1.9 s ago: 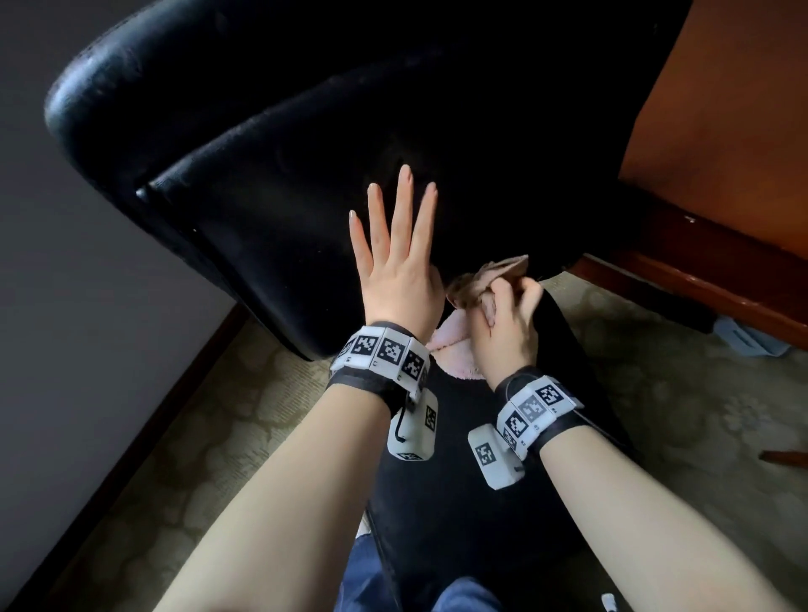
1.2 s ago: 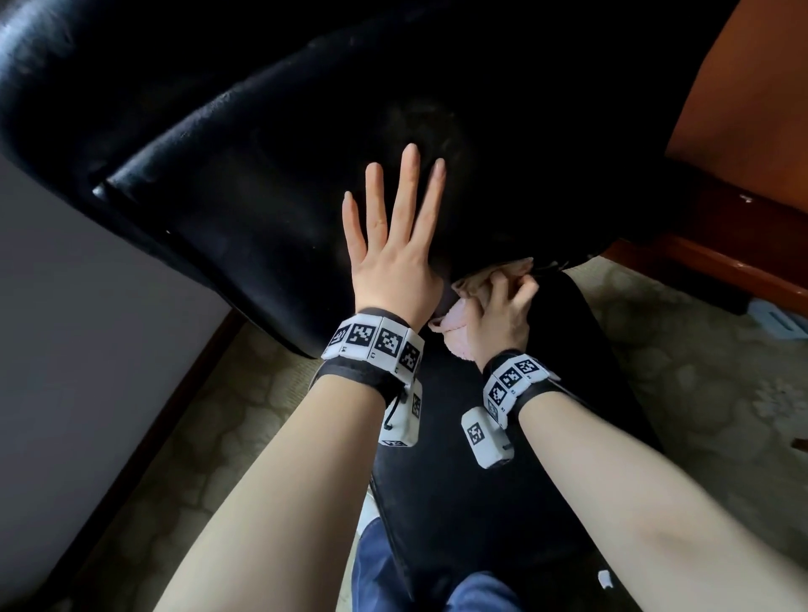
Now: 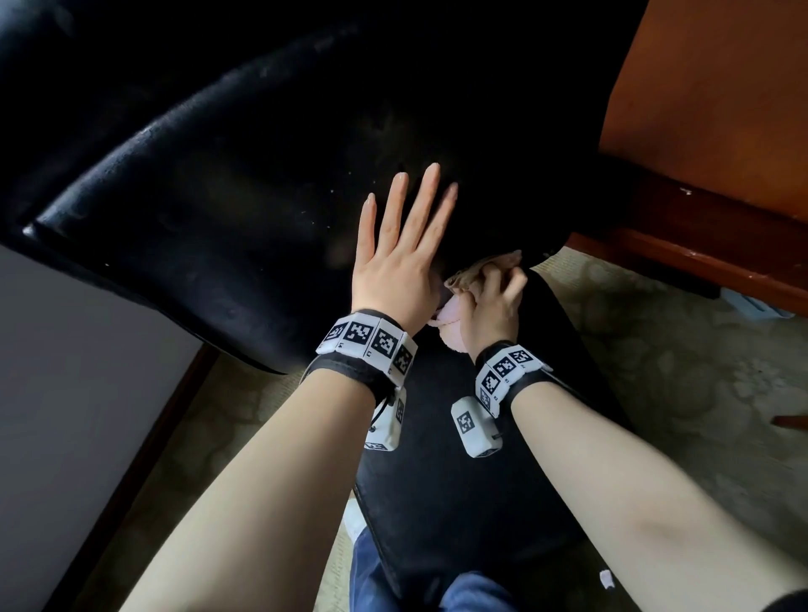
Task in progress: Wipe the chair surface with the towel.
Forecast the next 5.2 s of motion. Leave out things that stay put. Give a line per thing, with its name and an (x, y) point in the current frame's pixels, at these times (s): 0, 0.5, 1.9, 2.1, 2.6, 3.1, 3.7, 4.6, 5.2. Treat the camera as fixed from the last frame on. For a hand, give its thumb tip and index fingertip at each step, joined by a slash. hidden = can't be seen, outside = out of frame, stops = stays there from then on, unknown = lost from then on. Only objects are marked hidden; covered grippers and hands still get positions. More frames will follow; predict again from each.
pink and brown towel: (462, 305) (469, 343) (504, 326) (533, 280) (517, 298) (495, 331) (410, 381) (403, 389) (329, 382)
black swivel office chair: (391, 240) (399, 242) (414, 213) (413, 207) (417, 220) (400, 244) (382, 301) (405, 319) (395, 349)
left hand: (428, 260)/(446, 185) (412, 271)/(452, 185) (448, 247)/(485, 156) (462, 241)/(505, 150) (463, 241)/(496, 148) (447, 277)/(476, 210) (318, 391)/(307, 357) (293, 343)/(247, 325) (293, 368)/(236, 323)
right hand: (464, 296)/(481, 276) (487, 308)/(503, 290) (518, 308)/(526, 288) (547, 274)/(558, 249) (536, 283)/(550, 264) (508, 301)/(511, 289) (416, 354)/(425, 336) (414, 361)/(419, 354) (331, 362)/(337, 356)

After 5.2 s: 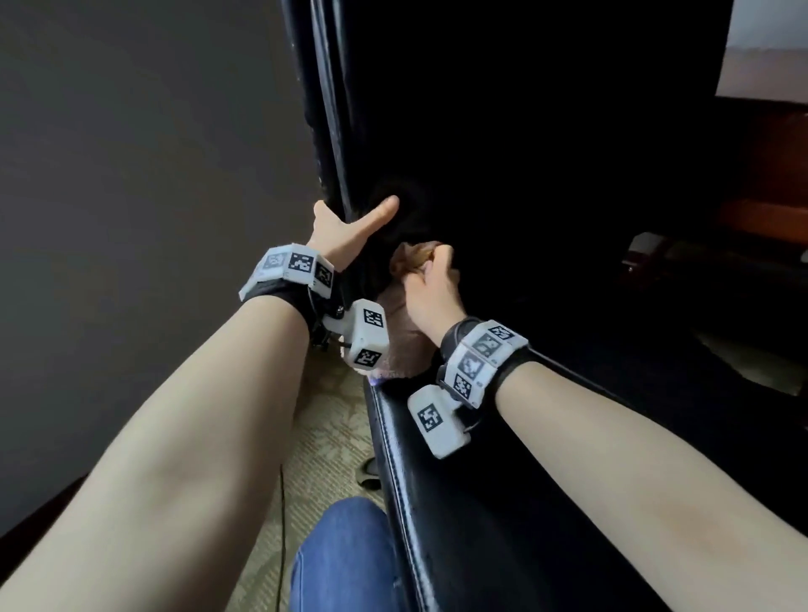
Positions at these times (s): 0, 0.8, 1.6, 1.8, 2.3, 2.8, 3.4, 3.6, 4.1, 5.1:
pink and brown towel: (401, 305) (383, 297) (581, 242) (584, 121) outside (630, 1) (664, 1) outside outside outside
black swivel office chair: (505, 240) (514, 213) (519, 180) (501, 188) (502, 199) (491, 195) (490, 191) (496, 186) (510, 190) (507, 150)
left hand: (397, 192)/(326, 202) (389, 197)/(320, 209) (399, 176)/(342, 186) (375, 116)/(318, 84) outside/(281, 9) (294, 10)/(300, 43) (290, 13)/(303, 39) (289, 10)/(304, 38) (306, 53)/(301, 48) (367, 56)/(299, 66)
right hand: (413, 271)/(425, 261) (382, 303)/(384, 285) (611, 212)/(626, 195) (581, 109)/(614, 71) (379, 40)/outside outside outside outside outside (465, 11)/outside

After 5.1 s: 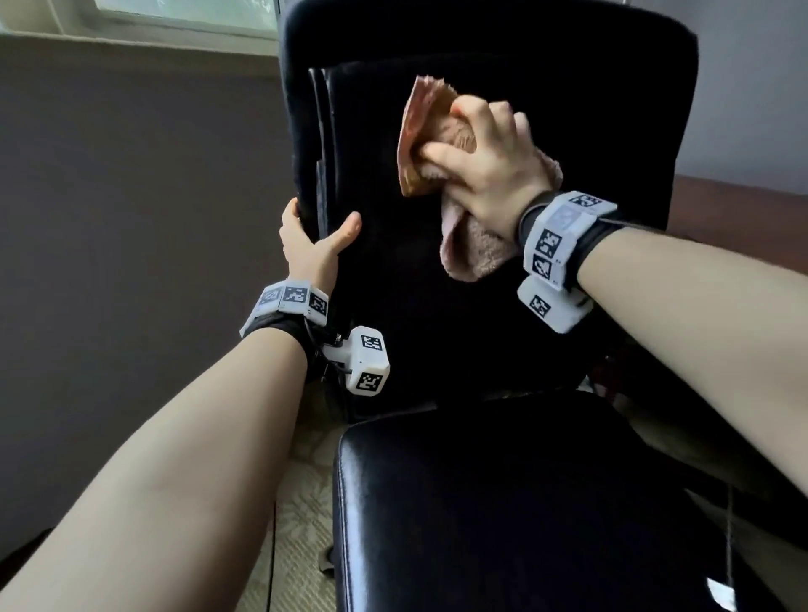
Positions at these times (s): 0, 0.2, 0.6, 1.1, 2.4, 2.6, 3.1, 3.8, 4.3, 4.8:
pink and brown towel: (452, 170) (420, 124) (412, 181) (502, 279) hidden hidden hidden hidden hidden hidden
black swivel office chair: (480, 290) (478, 268) (490, 249) (523, 172) hidden hidden hidden hidden hidden hidden
left hand: (361, 213)/(304, 200) (358, 214)/(307, 201) (360, 214)/(304, 203) (323, 23)/(301, 38) unknown
right hand: (447, 186)/(428, 153) (409, 134)/(400, 97) (405, 208)/(385, 171) (484, 299)/(456, 299) unknown

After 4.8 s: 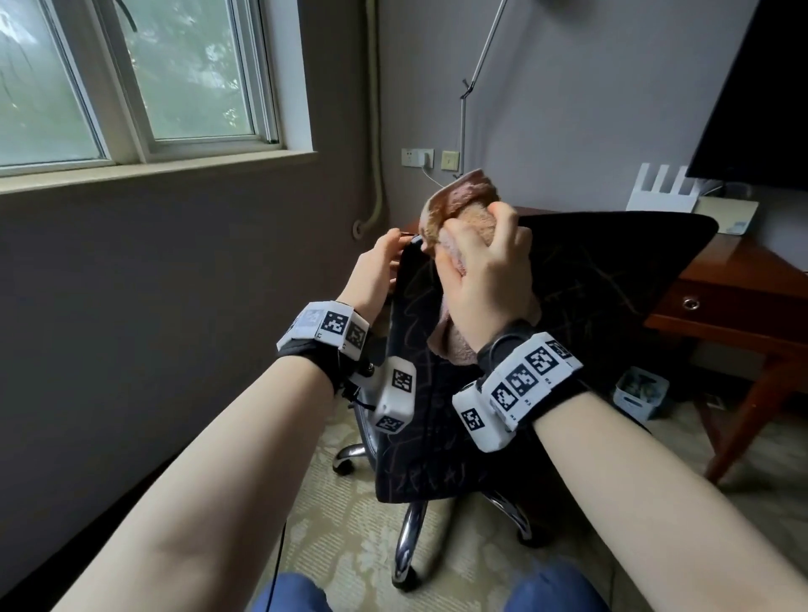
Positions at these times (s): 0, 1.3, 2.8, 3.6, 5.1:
pink and brown towel: (465, 242) (436, 330) (442, 341) (455, 305) (647, 288)
black swivel office chair: (492, 366) (497, 370) (490, 359) (478, 353) (505, 348)
left hand: (402, 233)/(426, 250) (392, 230)/(428, 248) (404, 232)/(395, 260) (373, 229)/(370, 255) (397, 216)/(406, 194)
right hand: (447, 245)/(451, 228) (419, 347)/(414, 326) (424, 331)/(424, 323) (437, 278)/(435, 271) (682, 249)/(701, 237)

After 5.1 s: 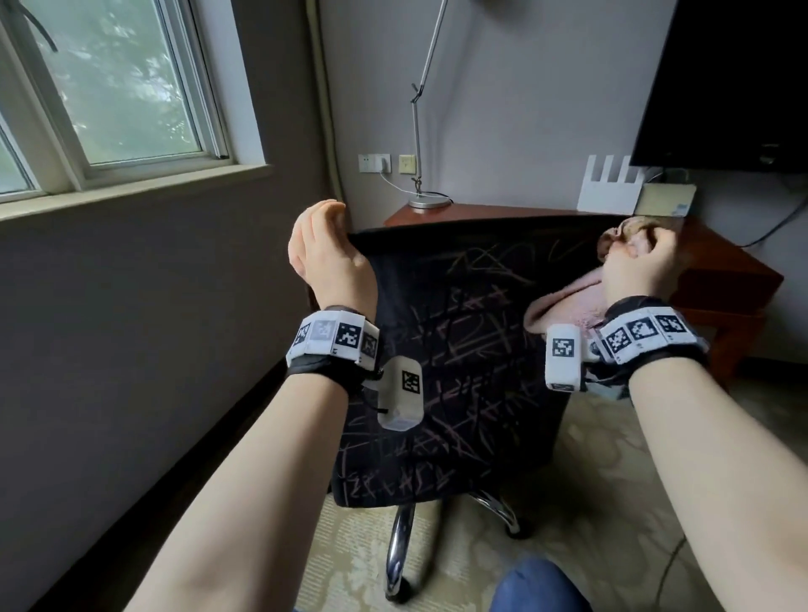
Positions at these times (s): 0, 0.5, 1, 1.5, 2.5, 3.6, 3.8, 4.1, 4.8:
pink and brown towel: (593, 284) (482, 262) (454, 263) (539, 330) (496, 325) (548, 249) (580, 259) (609, 282) (588, 357)
black swivel office chair: (461, 360) (449, 358) (442, 362) (446, 357) (439, 355) (469, 358) (462, 355) (465, 349) (465, 341)
left hand: (339, 237)/(346, 214) (376, 221)/(381, 240) (359, 231)/(376, 227) (354, 234)/(375, 231) (341, 234)/(361, 228) (498, 233)/(508, 217) (482, 231)/(496, 218) stops
right hand: (620, 245)/(637, 232) (487, 250)/(501, 235) (450, 280)/(438, 248) (560, 290)/(577, 272) (502, 311)/(502, 285) (552, 255)/(538, 222) (588, 259)/(579, 222) (632, 263)/(637, 226) (607, 323)/(603, 311)

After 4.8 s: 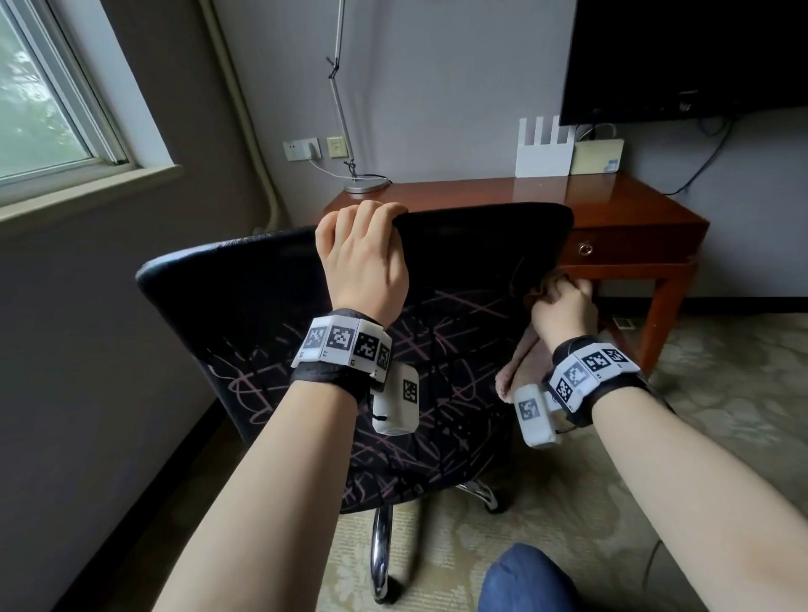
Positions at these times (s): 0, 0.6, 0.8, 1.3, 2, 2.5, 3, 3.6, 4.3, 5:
pink and brown towel: (533, 343) (434, 351) (370, 373) (316, 386) (303, 371) (336, 405) (367, 501) (341, 333) (343, 470) (342, 397)
black swivel office chair: (391, 360) (364, 394) (353, 390) (354, 389) (376, 374) (377, 380) (410, 366) (392, 372) (380, 371) (380, 360)
left hand: (387, 232)/(401, 214) (250, 288)/(230, 243) (117, 291)/(82, 283) (169, 294)/(185, 303) (217, 283)/(281, 307) (226, 294)/(298, 304) (340, 327)/(336, 308) (274, 329)/(278, 311) (245, 329)/(246, 313) (274, 336)/(260, 284)
right hand: (547, 305)/(543, 292) (439, 293)/(435, 263) (373, 320)/(355, 286) (320, 382)/(278, 355) (277, 376)/(261, 370) (288, 417)/(285, 395) (346, 476)/(328, 467) (339, 328)/(327, 309) (330, 453)/(325, 439) (326, 386)/(328, 375)

